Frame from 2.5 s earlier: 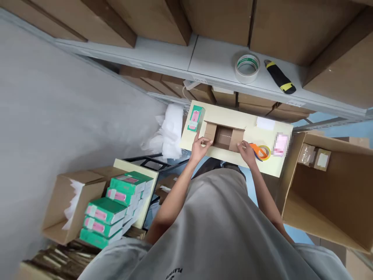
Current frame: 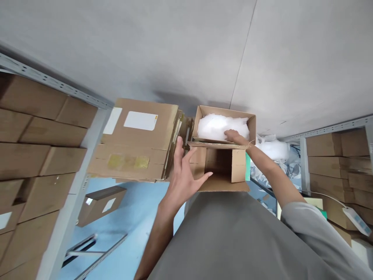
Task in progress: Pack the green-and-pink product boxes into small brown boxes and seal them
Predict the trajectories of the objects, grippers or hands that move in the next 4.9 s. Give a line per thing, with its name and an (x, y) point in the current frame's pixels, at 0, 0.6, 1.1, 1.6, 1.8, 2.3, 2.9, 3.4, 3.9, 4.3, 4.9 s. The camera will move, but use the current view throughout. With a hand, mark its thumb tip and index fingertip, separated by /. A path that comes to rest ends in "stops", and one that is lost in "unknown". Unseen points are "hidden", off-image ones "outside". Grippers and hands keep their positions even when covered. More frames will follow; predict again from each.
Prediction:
small brown cardboard box: (219, 166) (217, 166) (212, 168) (214, 166) (216, 165) (216, 166) (215, 167) (216, 173) (213, 171) (215, 168) (217, 168)
small white foam piece: hidden (253, 110) (207, 156) (233, 162) (226, 163) stops
left hand: (209, 170)/(198, 147) (211, 175)/(216, 169) (193, 177)/(201, 169) (192, 175)/(191, 164) (192, 176)/(188, 161) (198, 178)/(191, 163) (198, 175)/(196, 162) (203, 182)/(196, 151) (200, 182)/(197, 156) (200, 178)/(196, 156) (203, 177)/(198, 155)
right hand: (226, 140)/(225, 136) (253, 123)/(253, 129) (214, 165)/(215, 166) (238, 171)/(239, 165) (240, 174)/(239, 164) (229, 130)/(230, 123) (230, 130)/(229, 130) (226, 168)/(225, 171) (238, 126)/(236, 123) (233, 131)/(235, 130) (239, 160)/(230, 156)

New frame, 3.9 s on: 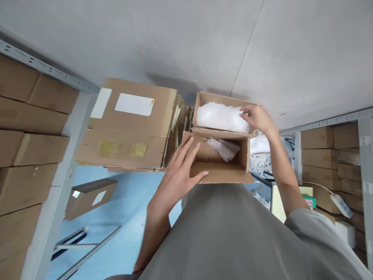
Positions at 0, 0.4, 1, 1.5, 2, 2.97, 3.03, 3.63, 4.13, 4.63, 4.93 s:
small brown cardboard box: (218, 157) (219, 155) (221, 155) (216, 161) (235, 185) (307, 249) (307, 248) (307, 243) (306, 242) (303, 242) (302, 240)
green-and-pink product box: (310, 201) (310, 201) (310, 201) (310, 201) (310, 201) (310, 201) (310, 201) (308, 205) (321, 211) (319, 259) (309, 245)
small white foam piece: (228, 153) (228, 153) (228, 153) (229, 155) (244, 178) (301, 250) (300, 249) (306, 248) (306, 248) hidden hidden
small white foam piece: (219, 145) (219, 145) (219, 145) (212, 154) (230, 173) (304, 239) (304, 238) (305, 234) (305, 234) hidden hidden
small white foam piece: hidden hidden (241, 133) (218, 161) (234, 183) (303, 246) (302, 244) (304, 240) (304, 240) hidden hidden
left hand: (204, 168)/(201, 141) (204, 165)/(200, 142) (207, 164)/(203, 141) (201, 173)/(199, 149) (212, 192)/(221, 172) (299, 236)/(309, 235) (299, 235)/(309, 234) (304, 209)/(305, 199) (315, 216)/(310, 207) (312, 248)/(320, 246) (305, 231)/(313, 235)
right hand: (240, 115)/(239, 111) (233, 122)/(234, 120) (246, 145)/(237, 141) (242, 163)/(250, 155) (269, 206)/(274, 201) (311, 274)/(306, 271) (310, 272)/(305, 269) (314, 268)/(307, 267) (311, 267)/(309, 266) (306, 268)/(306, 265) (306, 267)/(307, 264)

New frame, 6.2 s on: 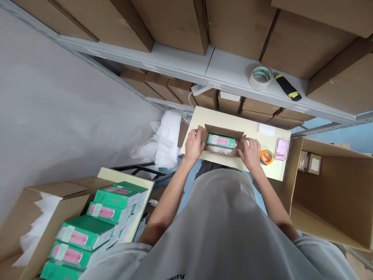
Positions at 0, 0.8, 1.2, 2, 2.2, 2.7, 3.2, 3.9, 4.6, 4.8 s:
small brown cardboard box: (221, 142) (133, 187) outside outside outside outside outside outside outside outside
green-and-pink product box: (221, 142) (133, 189) outside outside stops
large white foam sheet: hidden hidden hidden hidden hidden (12, 245) outside outside outside outside
left hand: (202, 143)/(202, 132) (97, 213)/(98, 217) outside outside outside outside outside outside outside outside
right hand: (240, 149)/(241, 141) (166, 177)/(175, 177) outside/(23, 256) outside (43, 227)/(43, 219) (13, 239)/(27, 232) outside outside outside outside

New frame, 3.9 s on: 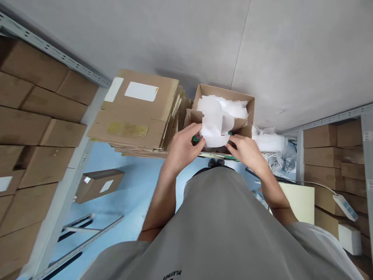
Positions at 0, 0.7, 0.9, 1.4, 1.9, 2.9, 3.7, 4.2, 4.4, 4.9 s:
small brown cardboard box: (217, 138) (216, 135) (216, 135) (216, 133) (216, 130) (213, 138) (313, 221) (324, 257) (318, 256) (316, 253)
green-and-pink product box: (198, 140) (198, 140) (198, 140) hidden hidden (198, 134) (287, 194) (310, 230) (309, 235) hidden
large white foam sheet: (214, 123) (214, 133) (216, 127) (223, 98) (220, 86) (198, 125) outside outside outside outside
white foam sheet: hidden hidden hidden hidden (229, 110) (221, 146) (299, 219) (312, 257) (307, 255) hidden
left hand: (205, 137)/(210, 132) (203, 135)/(210, 133) (214, 142)/(219, 137) (206, 135)/(209, 135) (203, 131)/(207, 135) (183, 141)/(179, 143) (284, 195)/(280, 194) (308, 226)/(307, 225) (304, 232)/(303, 229) (308, 234)/(323, 229)
right hand: (229, 143)/(227, 145) (227, 141)/(227, 145) (224, 144)/(223, 142) (239, 105)/(238, 105) (230, 109)/(229, 110) (246, 149)/(247, 155) (315, 243)/(308, 243) (315, 273)/(308, 268) (309, 267)/(301, 260) (304, 256)/(321, 273)

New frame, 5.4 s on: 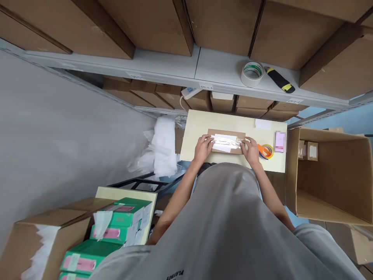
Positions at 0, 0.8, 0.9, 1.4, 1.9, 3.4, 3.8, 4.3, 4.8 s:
orange and blue tape dispenser: (266, 152) (266, 152) (266, 152) (266, 152) (266, 152) (266, 152) (266, 152) (261, 149) (259, 144)
left hand: (213, 141)/(215, 139) (209, 139)/(207, 129) (209, 139)/(207, 131) (220, 150)/(224, 148) (218, 150)/(223, 146) (213, 141)/(213, 134) (210, 139)/(211, 138) (210, 137)/(211, 136) (217, 139)/(220, 139)
right hand: (241, 143)/(241, 142) (241, 138)/(246, 130) (243, 133)/(247, 126) (226, 143)/(225, 142) (219, 144)/(217, 144) (239, 144)/(241, 136) (243, 142)/(241, 140) (257, 151)/(260, 148) (256, 147)/(258, 147)

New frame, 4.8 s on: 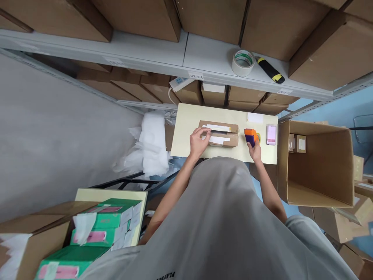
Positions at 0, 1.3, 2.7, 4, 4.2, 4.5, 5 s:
orange and blue tape dispenser: (252, 138) (226, 128) (221, 134) (206, 124) (196, 121) (183, 122) (167, 119)
left hand: (209, 131)/(212, 132) (207, 132)/(207, 132) (206, 135)/(206, 133) (183, 126)/(184, 125) (173, 126)/(172, 120) (153, 115)/(157, 118) (144, 107)/(150, 109)
right hand: (249, 140)/(251, 141) (225, 135)/(225, 134) (220, 140)/(221, 138) (209, 131)/(214, 134) (199, 130)/(207, 132) (187, 130)/(198, 132) (171, 127)/(185, 131)

